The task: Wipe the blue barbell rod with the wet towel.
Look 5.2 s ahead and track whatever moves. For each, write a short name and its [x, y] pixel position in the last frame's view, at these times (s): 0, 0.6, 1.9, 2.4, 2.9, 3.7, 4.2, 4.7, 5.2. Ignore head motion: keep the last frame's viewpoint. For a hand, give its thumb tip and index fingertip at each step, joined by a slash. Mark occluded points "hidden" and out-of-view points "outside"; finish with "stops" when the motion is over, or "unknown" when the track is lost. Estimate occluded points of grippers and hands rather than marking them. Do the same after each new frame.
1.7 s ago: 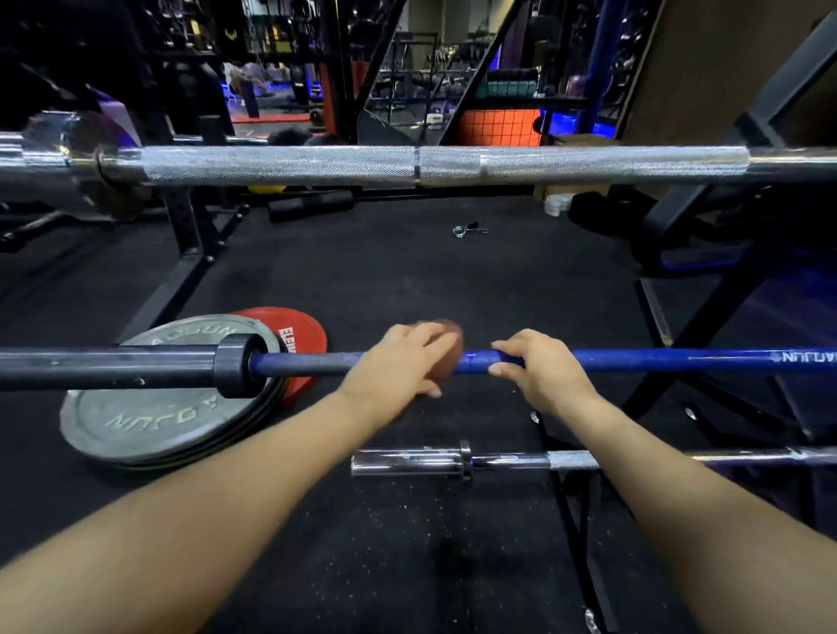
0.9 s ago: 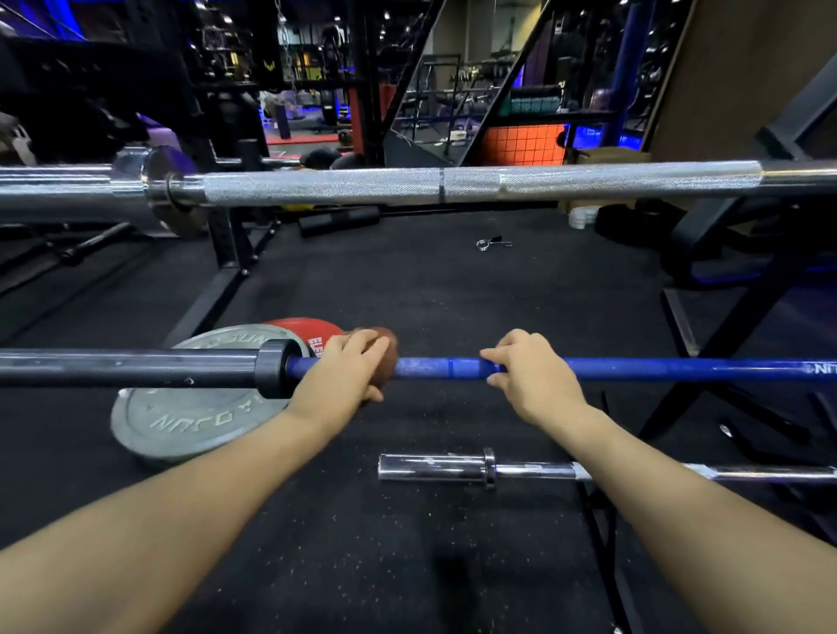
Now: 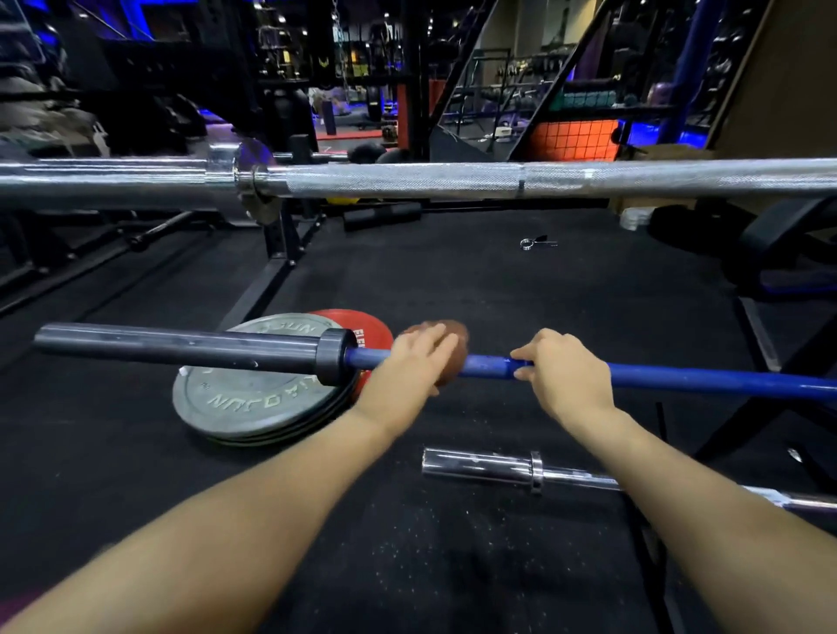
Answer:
brown towel: [445, 348] [395, 345] [485, 347] [468, 344] [394, 342] [390, 372] [452, 347] [467, 352] [304, 352]
left hand: [427, 382]/[450, 323] [386, 374]/[391, 314] [489, 376]/[503, 321] [469, 383]/[487, 329] [387, 362]/[402, 312] [411, 367]/[423, 332] [451, 376]/[470, 325] [442, 378]/[490, 348] [301, 382]/[320, 329]
right hand: [519, 361]/[510, 348] [517, 359]/[509, 351] [517, 361]/[521, 355] [519, 362]/[527, 346] [485, 368]/[491, 350] [477, 362]/[485, 355] [497, 370]/[504, 348] [540, 380]/[519, 362] [400, 375]/[393, 353]

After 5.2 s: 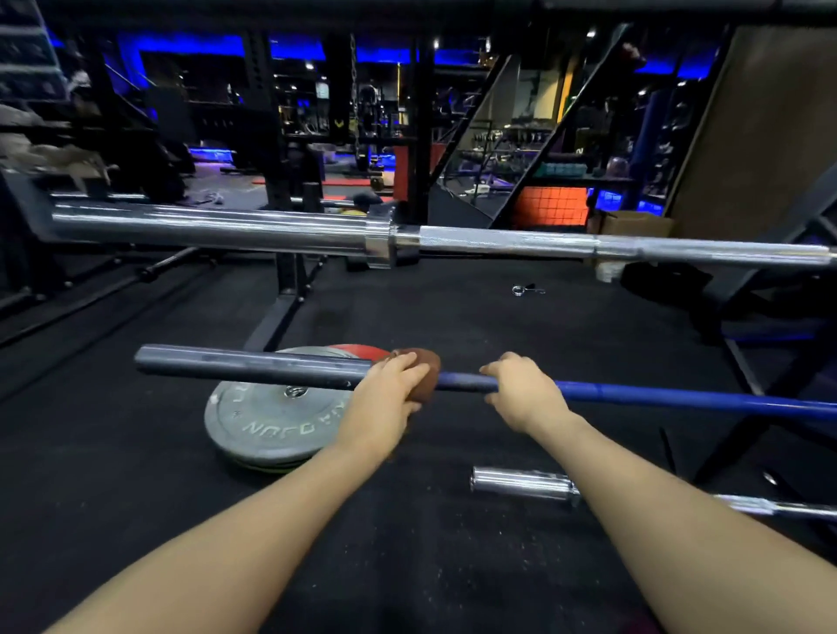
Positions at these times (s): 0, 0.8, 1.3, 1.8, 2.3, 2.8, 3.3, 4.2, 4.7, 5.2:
brown towel: [418, 371] [416, 378] [390, 384] [389, 379] [394, 385] [395, 388] [375, 382] [355, 375] [348, 379] [289, 371]
left hand: [418, 395]/[431, 353] [429, 352]/[434, 332] [400, 360]/[400, 332] [398, 366]/[404, 341] [404, 379]/[407, 336] [412, 391]/[414, 344] [379, 389]/[391, 350] [343, 386]/[362, 351] [344, 382]/[357, 344] [291, 382]/[303, 347]
right hand: [491, 392]/[479, 375] [419, 385]/[428, 381] [415, 398]/[427, 373] [416, 394]/[428, 371] [415, 408]/[416, 347] [417, 402]/[413, 355] [411, 399]/[415, 346] [414, 401]/[416, 355] [386, 380]/[379, 352] [316, 369]/[315, 355]

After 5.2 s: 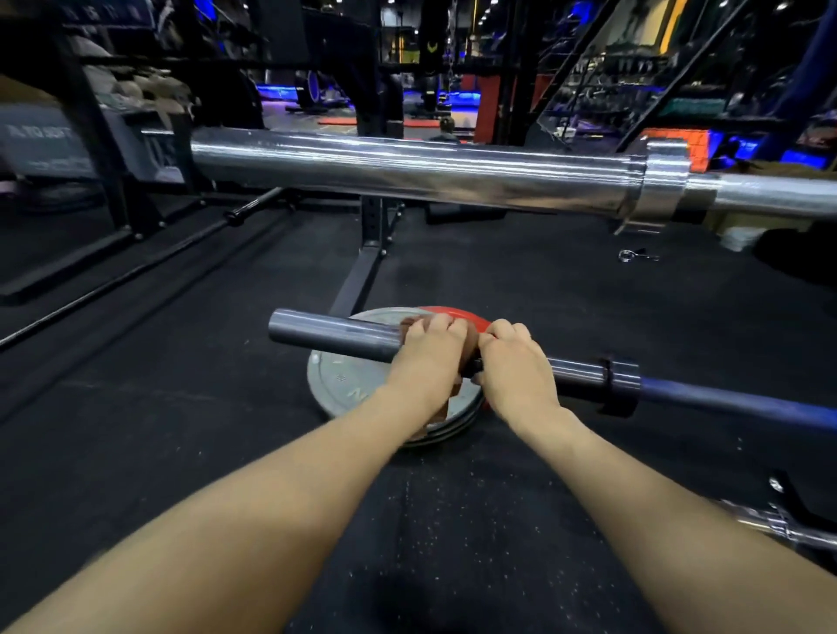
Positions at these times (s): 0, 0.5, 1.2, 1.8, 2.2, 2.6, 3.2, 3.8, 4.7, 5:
brown towel: [445, 357] [323, 324] [294, 321] [262, 340] [397, 304] [528, 343] [583, 376] [563, 358] [463, 348] [500, 352]
left hand: [448, 371]/[460, 327] [336, 345]/[342, 312] [295, 353]/[296, 299] [253, 344]/[249, 324] [383, 329]/[390, 275] [517, 357]/[524, 321] [577, 394]/[589, 347] [566, 377]/[569, 335] [460, 369]/[473, 316] [510, 372]/[515, 316]
right hand: [482, 358]/[476, 340] [446, 350]/[438, 329] [418, 341]/[413, 330] [422, 342]/[416, 332] [508, 350]/[502, 330] [578, 391]/[597, 336] [621, 397]/[607, 358] [611, 400]/[604, 369] [610, 400]/[609, 354] [600, 380]/[581, 347]

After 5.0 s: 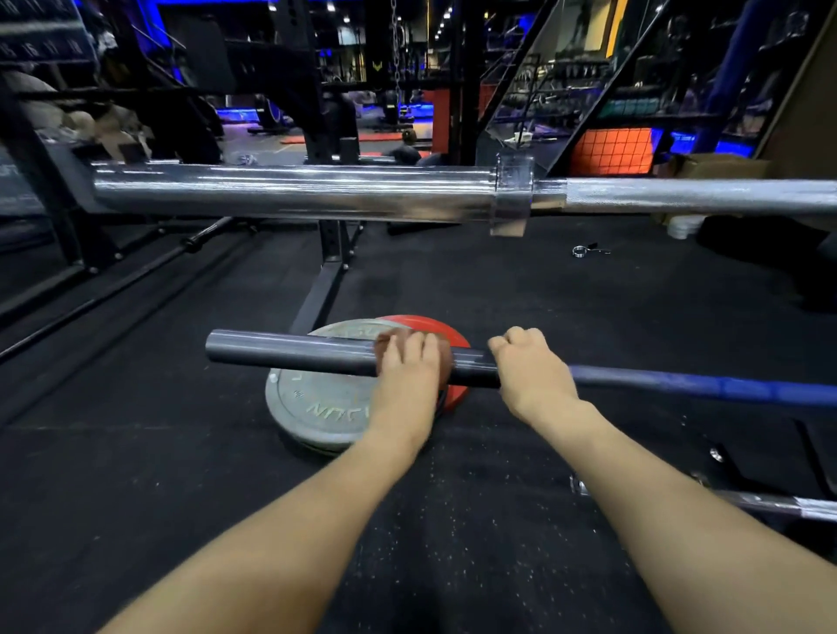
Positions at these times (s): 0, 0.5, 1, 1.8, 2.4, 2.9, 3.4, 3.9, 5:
brown towel: [418, 354] [339, 345] [276, 343] [194, 330] [326, 329] [468, 361] [474, 388] [493, 383] [456, 378]
left hand: [429, 372]/[429, 319] [338, 411]/[341, 346] [273, 409]/[272, 346] [190, 353]/[176, 325] [321, 356]/[316, 306] [467, 373]/[463, 325] [489, 378]/[487, 339] [510, 390]/[515, 336] [481, 367]/[474, 336]
right hand: [511, 372]/[495, 343] [394, 359]/[388, 337] [371, 362]/[368, 343] [373, 364]/[375, 334] [402, 364]/[383, 347] [522, 395]/[519, 346] [534, 387]/[520, 349] stops

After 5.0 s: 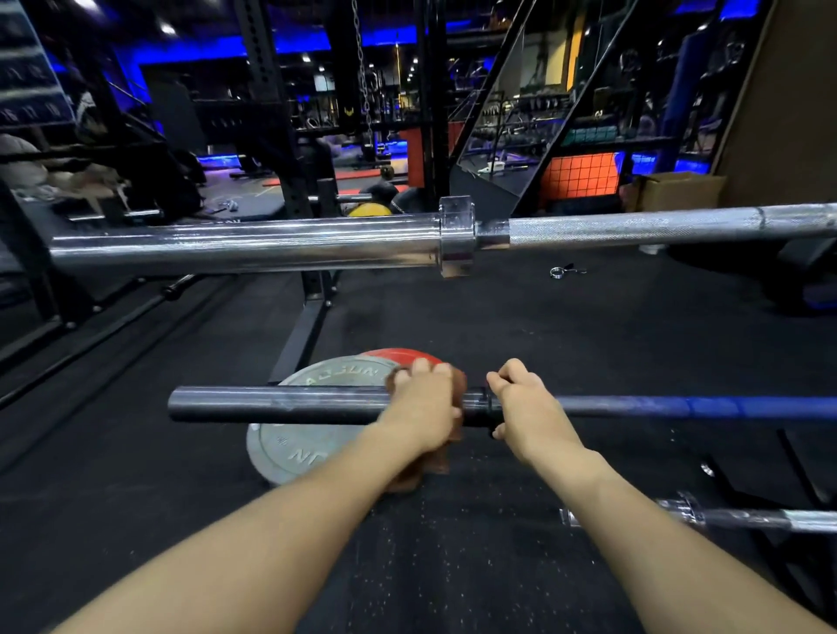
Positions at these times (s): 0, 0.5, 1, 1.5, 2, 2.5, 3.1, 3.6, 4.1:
brown towel: [430, 417] [298, 421] [313, 396] [266, 392] [183, 398] [172, 404] [162, 389] [320, 384] [444, 395]
left hand: [454, 405]/[446, 373] [322, 416]/[321, 387] [319, 411]/[324, 371] [281, 419]/[282, 373] [202, 417]/[191, 380] [190, 437]/[178, 387] [170, 409]/[147, 367] [327, 407]/[324, 356] [437, 477]/[448, 418]
right hand: [504, 421]/[491, 379] [500, 424]/[488, 370] [358, 412]/[356, 381] [338, 402]/[341, 386] [341, 410]/[340, 381] [356, 428]/[351, 403] [348, 404]/[337, 380] [415, 404]/[410, 369] [504, 417]/[496, 393]

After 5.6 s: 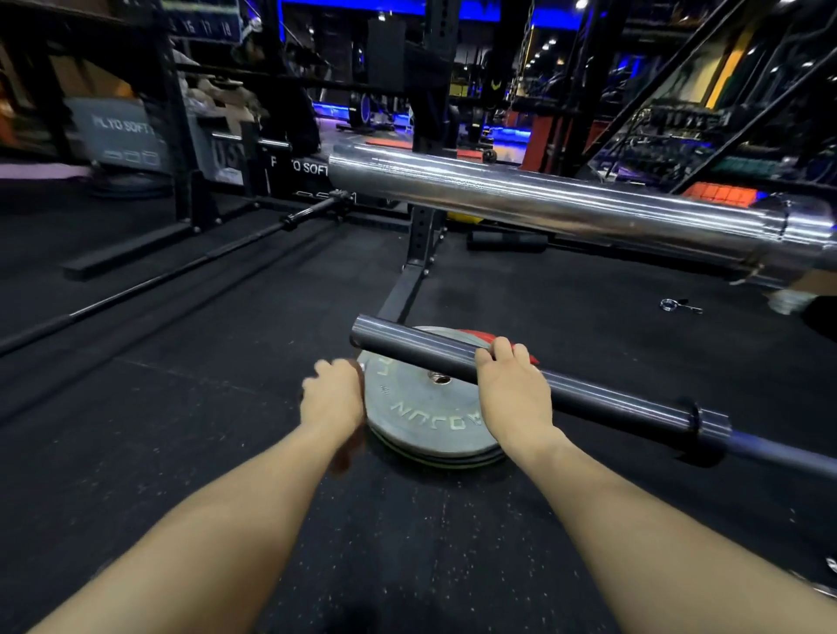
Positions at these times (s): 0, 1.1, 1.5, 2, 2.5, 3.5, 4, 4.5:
brown towel: [348, 425] [597, 451] [640, 415] [496, 358] [390, 337] [355, 336] [400, 344] [379, 389]
left hand: [350, 387]/[334, 367] [603, 399]/[616, 397] [496, 354]/[500, 333] [363, 336]/[350, 322] [353, 329]/[351, 323] [324, 316]/[340, 312] [341, 316]/[361, 326] [328, 331]/[347, 348]
right hand: [502, 383]/[484, 351] [581, 430]/[591, 368] [633, 403]/[637, 354] [488, 375]/[481, 323] [394, 353]/[375, 312] [345, 329]/[336, 298] [389, 320]/[384, 294] [357, 378]/[362, 331]

